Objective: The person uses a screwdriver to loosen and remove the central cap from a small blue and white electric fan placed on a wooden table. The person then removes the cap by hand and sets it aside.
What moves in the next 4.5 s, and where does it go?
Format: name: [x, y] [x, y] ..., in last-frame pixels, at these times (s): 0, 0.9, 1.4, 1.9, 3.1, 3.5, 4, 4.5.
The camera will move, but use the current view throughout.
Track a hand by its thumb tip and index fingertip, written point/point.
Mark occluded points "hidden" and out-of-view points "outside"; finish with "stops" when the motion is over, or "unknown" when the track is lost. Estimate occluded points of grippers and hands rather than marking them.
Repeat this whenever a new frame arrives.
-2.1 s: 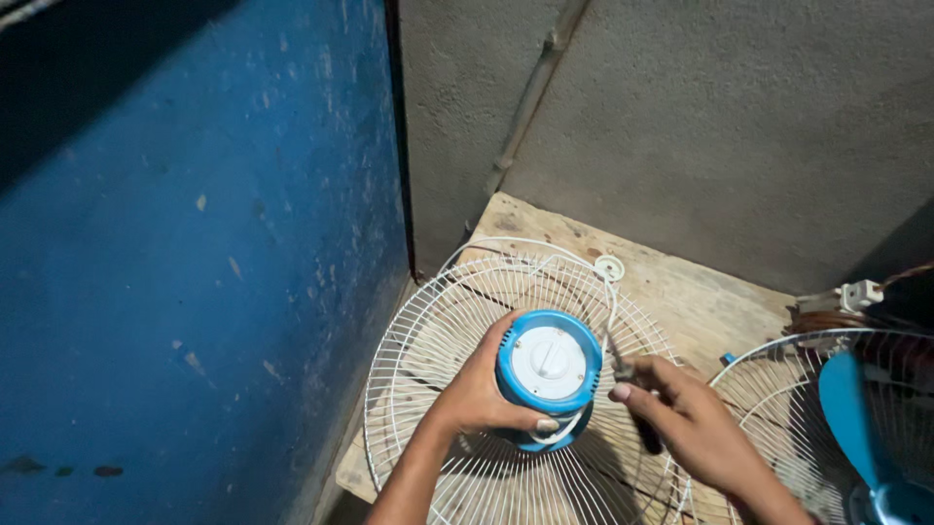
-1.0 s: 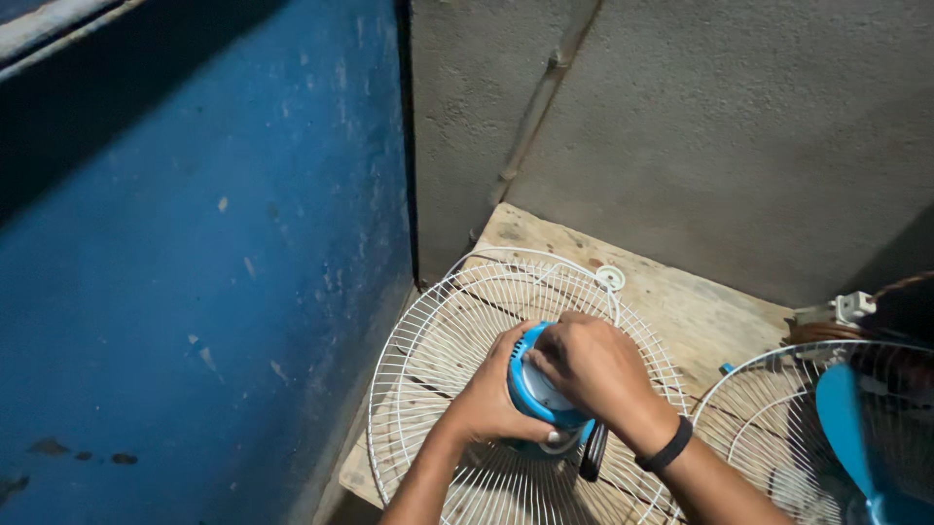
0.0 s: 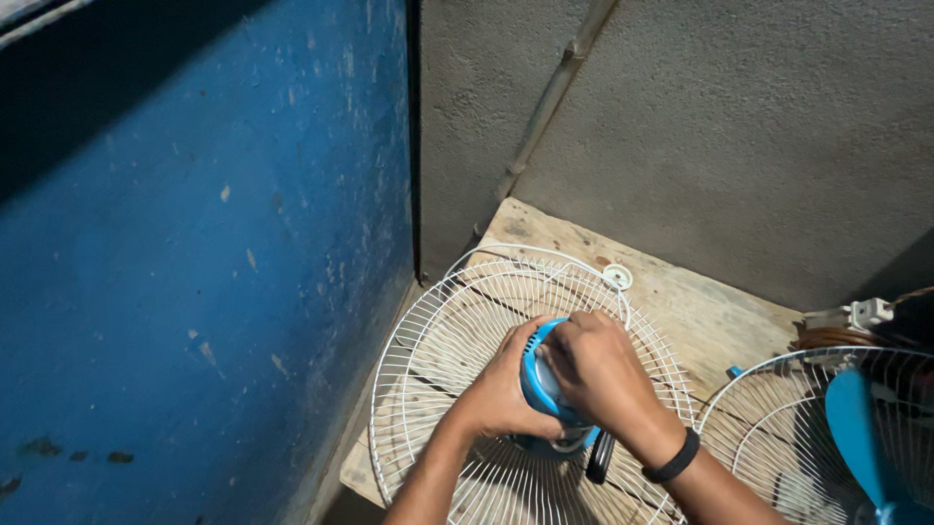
right hand: [547, 355]/[559, 343] [546, 352]/[560, 346] [551, 359]/[559, 344] [558, 364]/[556, 337] [557, 361]/[551, 338] [563, 368]/[551, 338] [547, 348]/[550, 334] [656, 278]/[661, 272]

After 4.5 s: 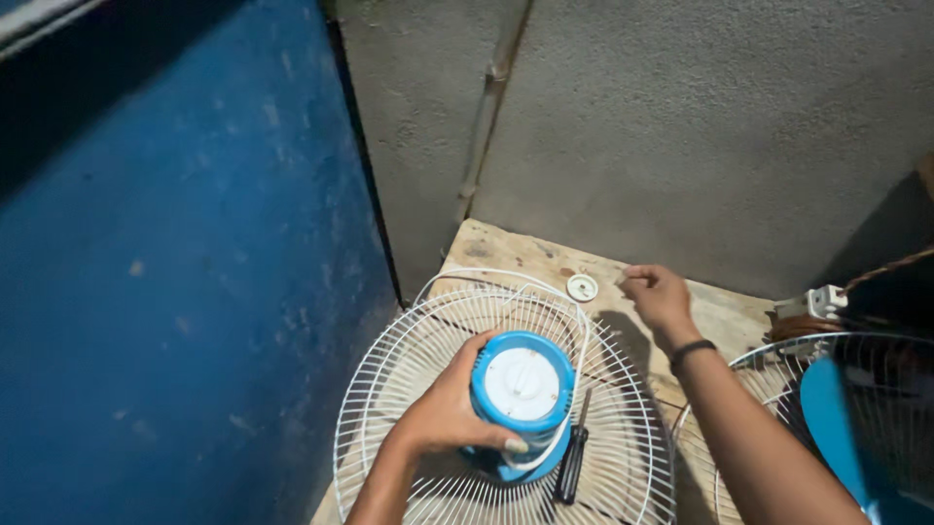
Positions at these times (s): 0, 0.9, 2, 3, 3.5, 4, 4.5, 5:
black-handled screwdriver: [575, 446] [575, 446] [595, 421] [600, 383] [590, 381] [577, 379] [564, 382] [575, 383]
small metal screw: [619, 281] [580, 288] stops
left hand: [518, 448]/[501, 331] [513, 438]/[496, 330] [544, 447]/[509, 324] [550, 436]/[528, 331] [550, 438]/[527, 330] [551, 438]/[526, 330] [550, 435]/[526, 329] [550, 427]/[526, 323]
right hand: [621, 280]/[626, 273] [606, 321]/[612, 323] [589, 432]/[611, 409] [606, 388]/[625, 369] [593, 378]/[618, 367] [579, 376]/[602, 356] [582, 371]/[582, 366] [583, 380]/[607, 359]

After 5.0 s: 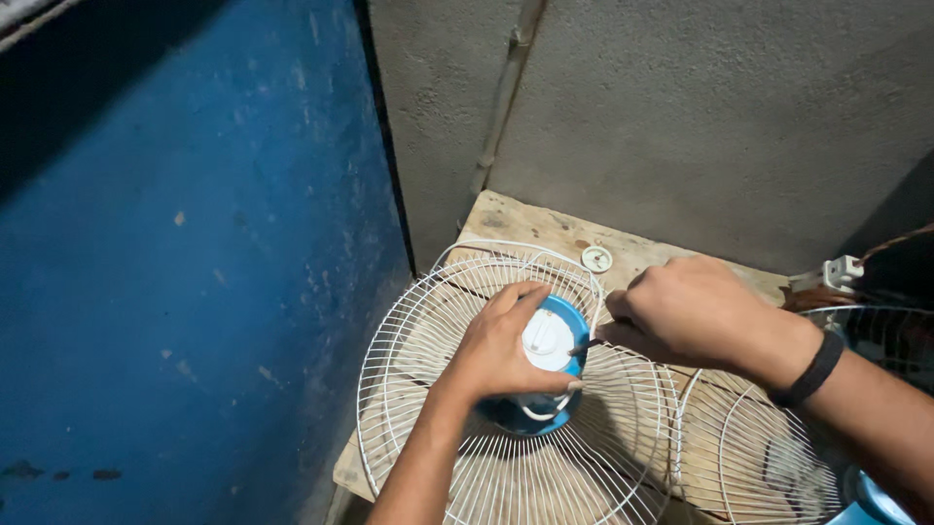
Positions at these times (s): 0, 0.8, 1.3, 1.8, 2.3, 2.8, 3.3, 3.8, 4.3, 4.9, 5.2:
black-handled screwdriver: [595, 343] [630, 347] [621, 333] [618, 331] [617, 323] [611, 320] [594, 314] [602, 329] [609, 343] [615, 328] [610, 329]
right hand: [604, 338]/[628, 320] [638, 370]/[644, 340] [625, 344]/[625, 327] [619, 338]/[626, 321] [618, 336]/[620, 314] [616, 332]/[609, 306] [606, 328]/[585, 302] [605, 357]/[614, 339] [618, 339]/[621, 336] [620, 344]/[619, 313] [612, 346]/[609, 317]

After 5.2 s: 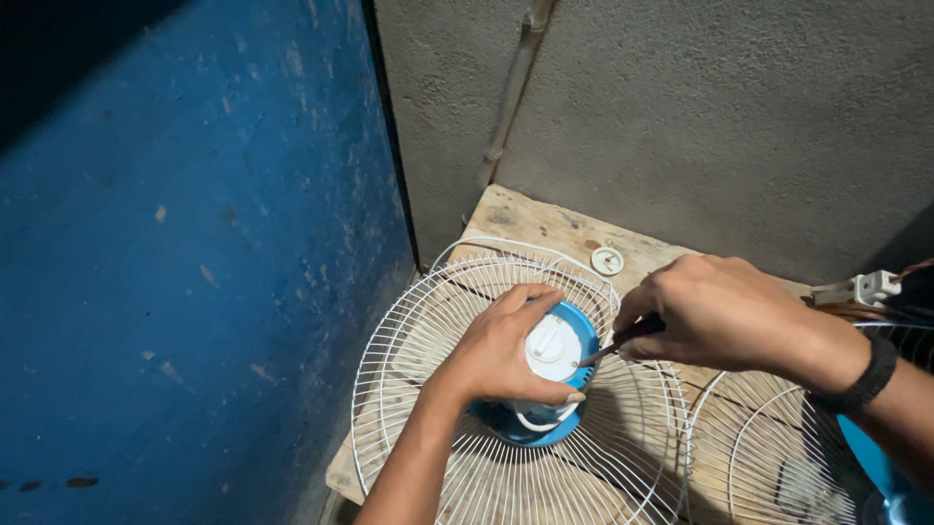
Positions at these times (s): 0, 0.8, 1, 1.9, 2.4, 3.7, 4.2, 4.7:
right hand: [624, 358]/[621, 327] [616, 355]/[619, 328] [593, 339]/[612, 337] [615, 353]/[586, 339] [619, 348]/[621, 331] [643, 367]/[638, 333] [622, 346]/[625, 330] [623, 359]/[613, 313]

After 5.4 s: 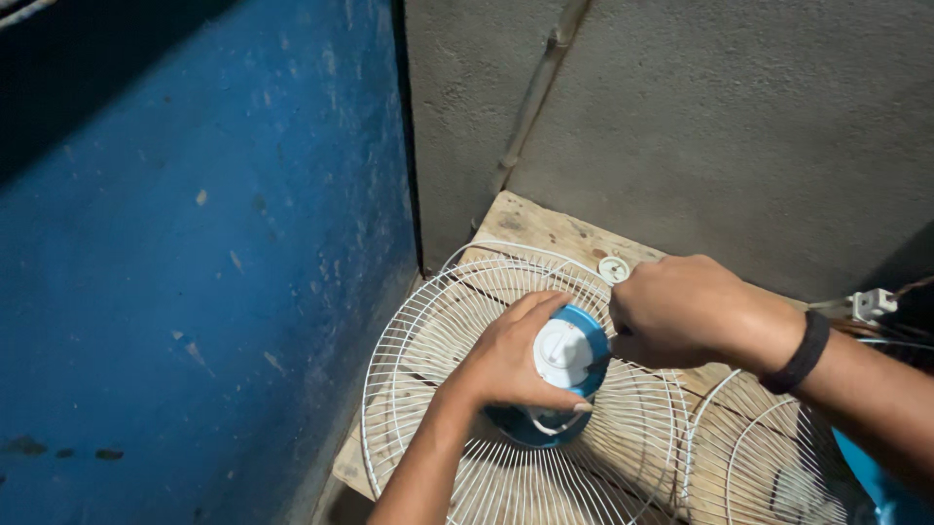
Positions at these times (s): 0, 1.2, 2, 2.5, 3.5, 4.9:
black-handled screwdriver: [619, 337] [619, 357] [621, 346] [634, 333] [622, 347] [610, 353]
right hand: [618, 353]/[646, 338] [637, 371]/[619, 355] [630, 343]/[640, 331] [639, 339]/[634, 318] [623, 337]/[657, 336] [623, 353]/[625, 341]

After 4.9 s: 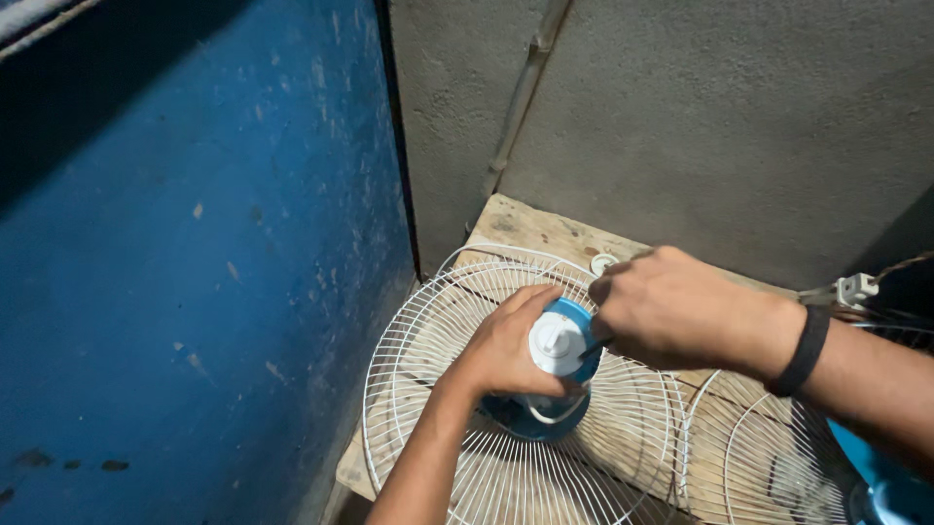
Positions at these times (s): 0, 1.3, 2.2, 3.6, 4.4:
black-handled screwdriver: [600, 344] [628, 323] [624, 345] [610, 346] hidden
right hand: [611, 343]/[613, 332] [645, 343]/[620, 310] [620, 327]/[640, 336] [634, 350]/[644, 335] [617, 393]/[629, 368]

